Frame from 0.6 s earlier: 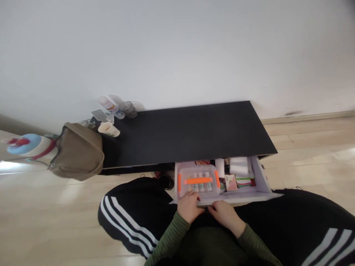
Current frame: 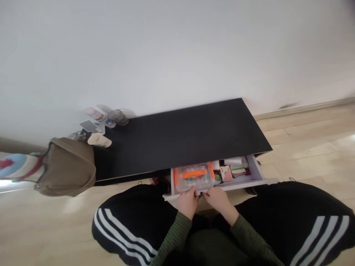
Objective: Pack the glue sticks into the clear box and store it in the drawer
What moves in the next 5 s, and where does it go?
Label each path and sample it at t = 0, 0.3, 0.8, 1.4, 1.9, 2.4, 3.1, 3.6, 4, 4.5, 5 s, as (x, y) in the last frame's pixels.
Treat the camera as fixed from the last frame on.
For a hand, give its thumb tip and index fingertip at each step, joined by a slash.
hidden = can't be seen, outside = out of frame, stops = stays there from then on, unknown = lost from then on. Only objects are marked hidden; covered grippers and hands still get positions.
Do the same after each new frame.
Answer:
clear plastic box with orange handle: (194, 176) (194, 176) (194, 176) (194, 176) (194, 176) (194, 176) (194, 176) (194, 176) (190, 191) (206, 199) (196, 151)
white drawer: (219, 183) (214, 173) (208, 165) (201, 167) (201, 167) (210, 164) (211, 171) (221, 189) (221, 194) (218, 191) hidden
left hand: (197, 197)/(195, 196) (196, 185)/(196, 186) (194, 176)/(194, 167) (197, 224)/(203, 230) (178, 167)/(174, 148) (194, 172)/(189, 158) (191, 181)/(191, 169) (200, 206)/(204, 200) (210, 222)/(214, 219) (209, 207)/(212, 204) unknown
right hand: (204, 193)/(207, 196) (202, 181)/(205, 187) (200, 173)/(199, 166) (212, 226)/(205, 229) (211, 160)/(208, 140) (208, 169)/(206, 171) (207, 188)/(210, 189) (214, 174)/(215, 171) (210, 185)/(213, 182) (237, 178)/(237, 168) (225, 142)/(224, 137)

